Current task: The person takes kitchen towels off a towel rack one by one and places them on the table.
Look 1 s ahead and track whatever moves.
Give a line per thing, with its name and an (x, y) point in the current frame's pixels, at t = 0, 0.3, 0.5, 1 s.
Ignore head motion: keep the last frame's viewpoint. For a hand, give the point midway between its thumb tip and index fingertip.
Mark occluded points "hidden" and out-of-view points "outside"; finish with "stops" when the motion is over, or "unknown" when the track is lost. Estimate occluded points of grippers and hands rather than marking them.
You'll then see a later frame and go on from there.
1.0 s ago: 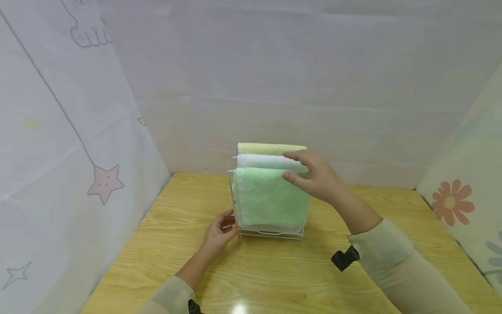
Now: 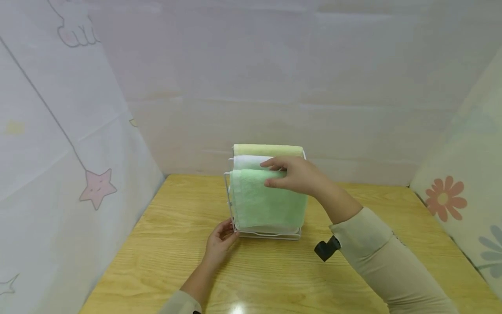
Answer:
green towel: (268, 199) (269, 199) (269, 199) (268, 188)
right hand: (256, 176) (255, 177) (256, 176) (261, 162)

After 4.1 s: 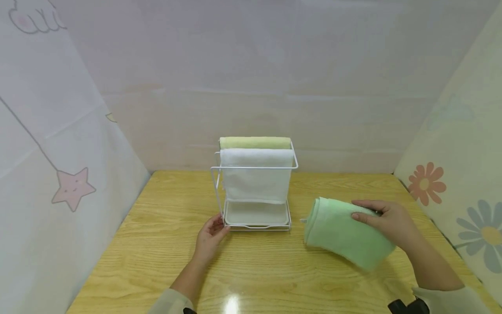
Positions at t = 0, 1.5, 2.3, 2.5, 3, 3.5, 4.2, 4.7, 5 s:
green towel: (350, 232) (348, 246) (347, 245) (347, 244) (350, 235) (360, 220) (363, 220) (372, 206) (379, 201)
right hand: (345, 208) (345, 218) (347, 220) (338, 231) (328, 232) (339, 223) (322, 225) (338, 218) (348, 213)

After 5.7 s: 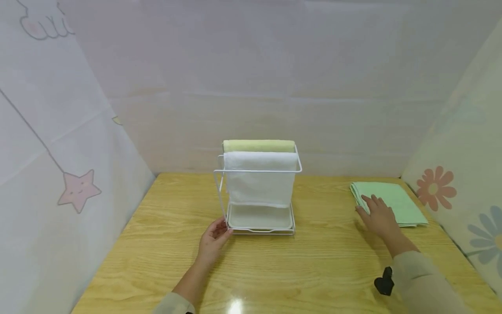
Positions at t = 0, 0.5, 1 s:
right hand: (352, 200) (321, 156) (274, 147)

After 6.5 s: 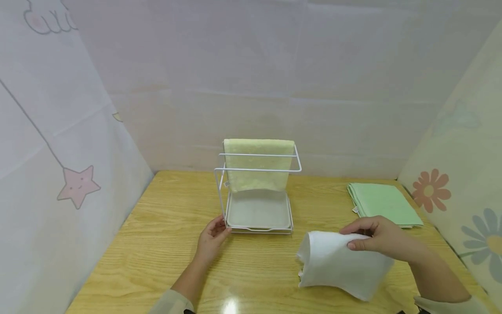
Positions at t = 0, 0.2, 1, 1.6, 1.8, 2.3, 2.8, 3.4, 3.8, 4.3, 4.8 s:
white towel: (345, 263) (342, 269) (334, 253) (332, 244) (332, 244) (332, 243) (334, 236) (333, 219) (332, 209) (332, 205) (332, 201)
right hand: (338, 239) (332, 239) (323, 220) (321, 214) (322, 214) (318, 237) (311, 243) unknown

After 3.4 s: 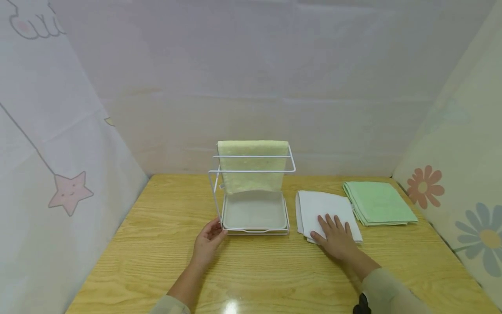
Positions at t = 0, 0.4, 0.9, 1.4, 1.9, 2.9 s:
white towel: (327, 218) (326, 208) (326, 204) (326, 200) (315, 199) (315, 199)

